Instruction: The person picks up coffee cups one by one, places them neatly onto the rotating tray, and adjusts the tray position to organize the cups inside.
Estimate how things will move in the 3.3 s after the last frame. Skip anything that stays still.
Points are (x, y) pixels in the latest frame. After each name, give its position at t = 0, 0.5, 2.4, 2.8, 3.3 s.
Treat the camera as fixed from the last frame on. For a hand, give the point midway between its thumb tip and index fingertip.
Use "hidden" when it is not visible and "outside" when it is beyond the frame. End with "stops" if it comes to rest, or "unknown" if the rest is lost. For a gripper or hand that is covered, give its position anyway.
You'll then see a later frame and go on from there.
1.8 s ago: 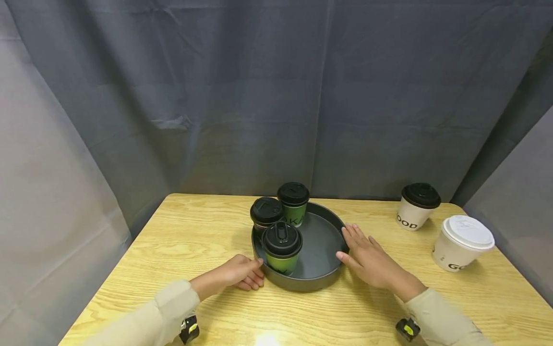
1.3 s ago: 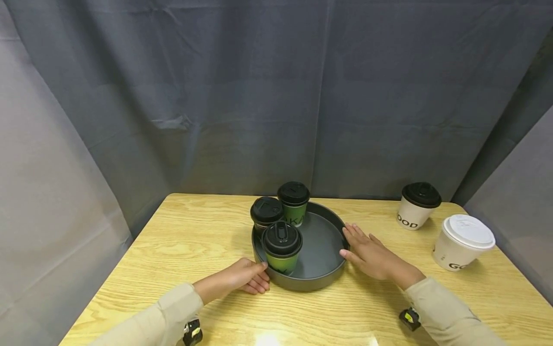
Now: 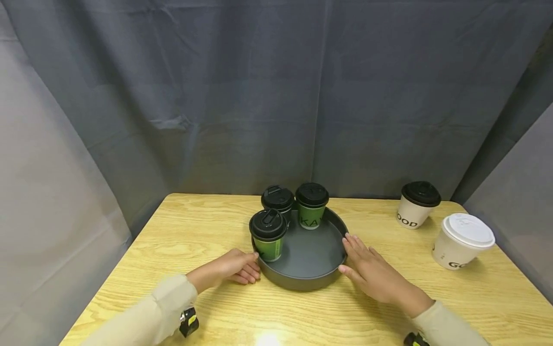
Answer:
white cup with white lid: (461, 242) (461, 242) (455, 243) (432, 233) (372, 219)
left hand: (268, 260) (280, 272) unknown

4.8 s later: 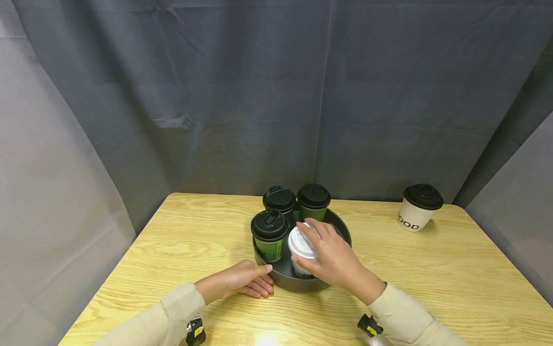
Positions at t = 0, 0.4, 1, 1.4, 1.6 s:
right hand: (302, 238) (302, 238) (332, 228) (351, 235) unknown

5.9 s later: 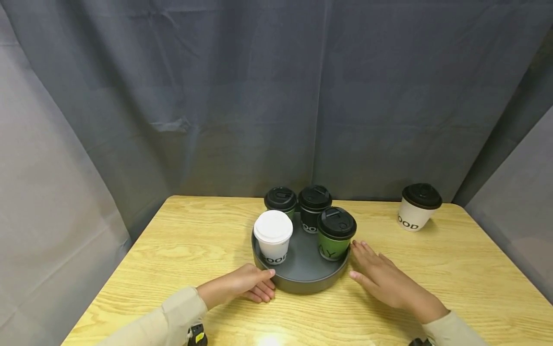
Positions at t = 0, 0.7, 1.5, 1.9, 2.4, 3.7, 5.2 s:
white cup with black lid: (417, 208) (417, 208) (416, 207) (416, 208) (413, 210) (371, 262) hidden
right hand: (357, 255) (410, 199) (417, 189) (418, 191) (417, 192) (370, 249) unknown

